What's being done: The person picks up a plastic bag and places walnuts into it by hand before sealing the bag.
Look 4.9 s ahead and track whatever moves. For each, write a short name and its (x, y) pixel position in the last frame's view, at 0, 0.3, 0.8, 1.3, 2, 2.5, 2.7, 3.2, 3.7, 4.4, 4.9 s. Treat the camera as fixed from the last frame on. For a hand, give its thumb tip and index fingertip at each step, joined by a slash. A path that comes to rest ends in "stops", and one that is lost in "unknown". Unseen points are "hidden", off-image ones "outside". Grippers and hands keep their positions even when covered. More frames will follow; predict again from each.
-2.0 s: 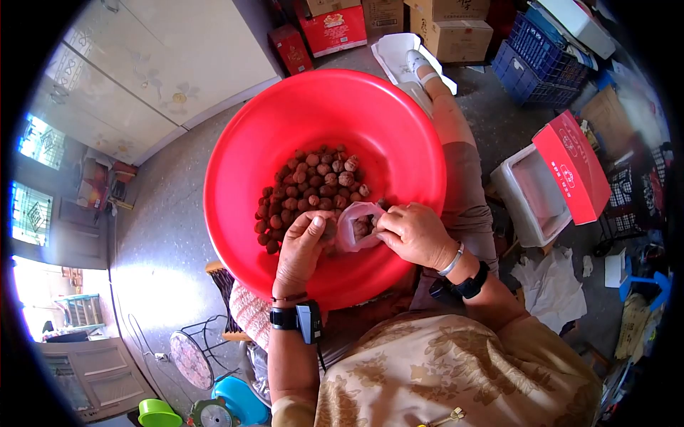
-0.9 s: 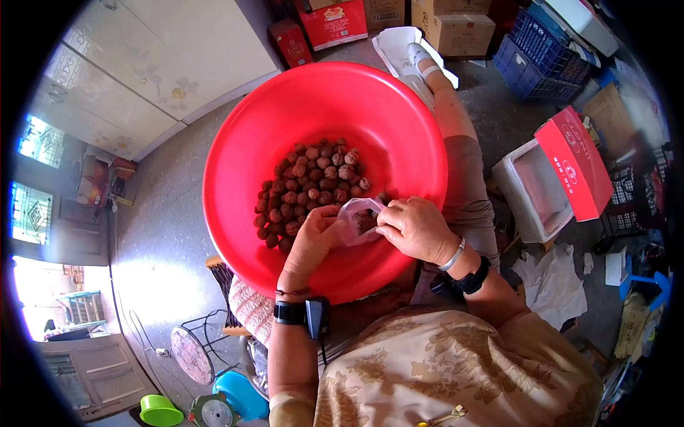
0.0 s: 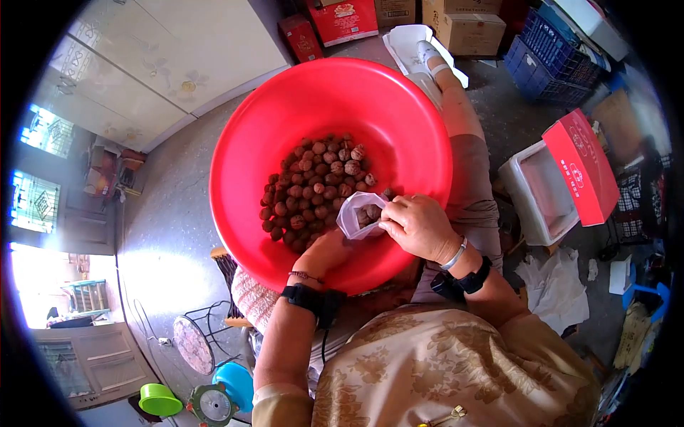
small handful of walnuts: hidden hidden hidden (321, 212) (323, 216) (326, 202) (337, 204) hidden hidden hidden hidden
left hand: (352, 246)/(352, 232) (361, 245)/(364, 230) (356, 238)/(358, 225) (316, 194)/(322, 203) (307, 191)/(327, 202) (330, 204)/(328, 187) (339, 205)/(338, 187) (316, 220)/(312, 219) (327, 240)/(321, 236) (343, 240)/(349, 230) (359, 231)/(371, 217)

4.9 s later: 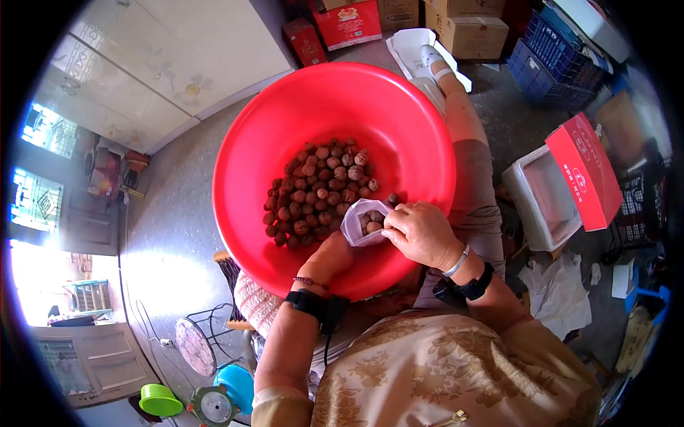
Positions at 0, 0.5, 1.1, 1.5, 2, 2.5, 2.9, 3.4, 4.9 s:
left hand: (362, 236)/(375, 222) (366, 250)/(379, 226) (364, 247)/(374, 229) (321, 202)/(318, 206) (324, 202)/(334, 206) (321, 204)/(322, 193) (343, 215)/(336, 191) (328, 221)/(324, 213) (347, 241)/(342, 227)

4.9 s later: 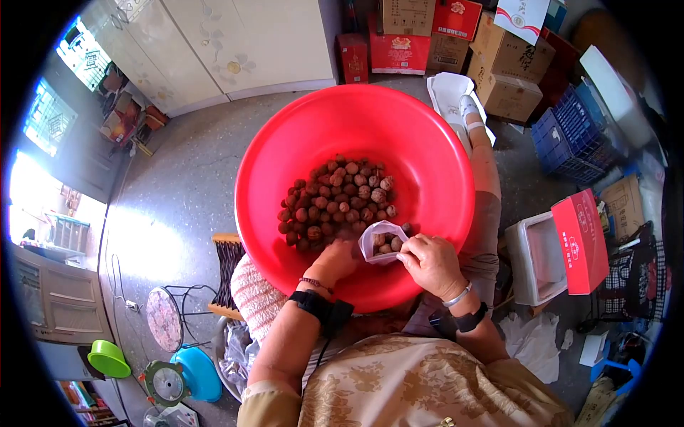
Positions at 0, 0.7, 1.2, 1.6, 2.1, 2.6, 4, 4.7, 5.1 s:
small handful of walnuts: hidden hidden (355, 214) (351, 228) (349, 229) (360, 230) hidden hidden hidden
left hand: (356, 256)/(353, 242) (366, 268)/(367, 258) (358, 213)/(355, 213) (365, 224)/(366, 219) (355, 213)/(359, 216) (360, 218)/(369, 217) (354, 262)/(357, 255) (382, 237)/(374, 209) (396, 247)/(382, 229)

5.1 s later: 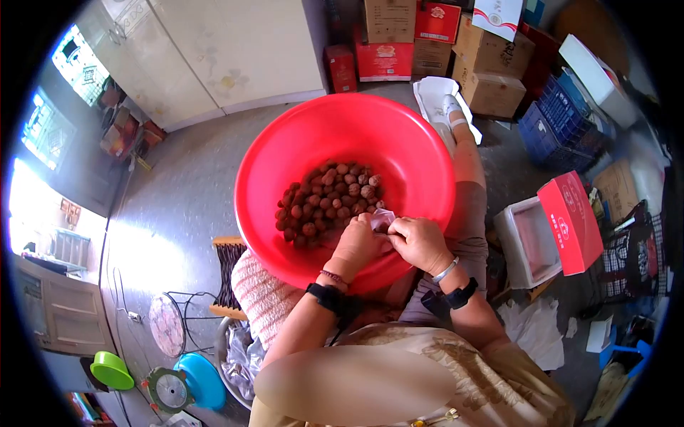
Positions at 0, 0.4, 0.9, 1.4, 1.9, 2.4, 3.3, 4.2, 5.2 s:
small translucent plastic bag: (382, 226) (374, 217) (208, 287) (208, 401) (263, 396) (259, 394) hidden hidden hidden
left hand: (385, 234)/(371, 219) (358, 219)/(354, 218) (193, 296)/(188, 287) (195, 404)/(199, 404) (249, 396)/(244, 391) (257, 400)/(255, 408) (262, 390)/(245, 390) (260, 250)/(250, 234) (264, 253)/(259, 245)
right hand: (390, 232)/(394, 230) (390, 226)/(391, 220) (389, 227)/(393, 225) (390, 226)/(394, 226) (389, 226)/(395, 227) (391, 225)/(397, 225) (385, 230)/(390, 229) (494, 210)/(496, 213) (527, 236)/(527, 241)

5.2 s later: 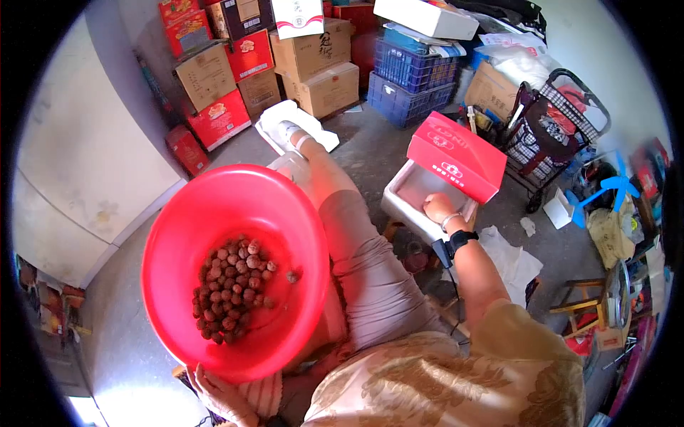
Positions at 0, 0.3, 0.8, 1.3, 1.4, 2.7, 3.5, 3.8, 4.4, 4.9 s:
small translucent plastic bag: hidden hidden (408, 182) (279, 225) (264, 242) (268, 238) (267, 248) (267, 269) (265, 281) (272, 291)
small handful of walnuts: hidden hidden hidden hidden hidden hidden (253, 296) (236, 289) (258, 303) (249, 309)
left hand: (205, 369)/(198, 364) (207, 371)/(201, 364) (207, 373)/(198, 366) (237, 321)/(233, 313) (256, 291)/(250, 288) (298, 292)/(300, 284) (266, 295)/(265, 294) (230, 287)/(232, 282) (269, 295)/(265, 294) (259, 302)/(257, 300)
right hand: (421, 199)/(425, 203) (427, 202)/(428, 203) (414, 188)/(418, 186) (295, 245)/(289, 232) (277, 268)/(269, 256) (281, 243)/(290, 240) (281, 248)/(290, 246) (277, 264)/(287, 262) (278, 280)/(288, 277) (275, 276)/(287, 273)

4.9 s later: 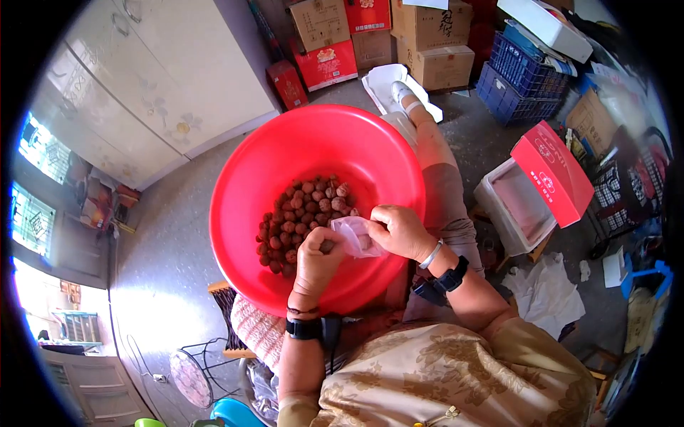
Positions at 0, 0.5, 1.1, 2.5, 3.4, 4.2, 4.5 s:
small handful of walnuts: (327, 247) (320, 246) (309, 239) (318, 236) hidden hidden hidden
left hand: (340, 243)/(339, 240) (331, 237)/(330, 236) (320, 225)/(321, 228) (328, 234)/(320, 221) (295, 230)/(291, 220) (236, 260)/(214, 251) (254, 279)/(225, 268)

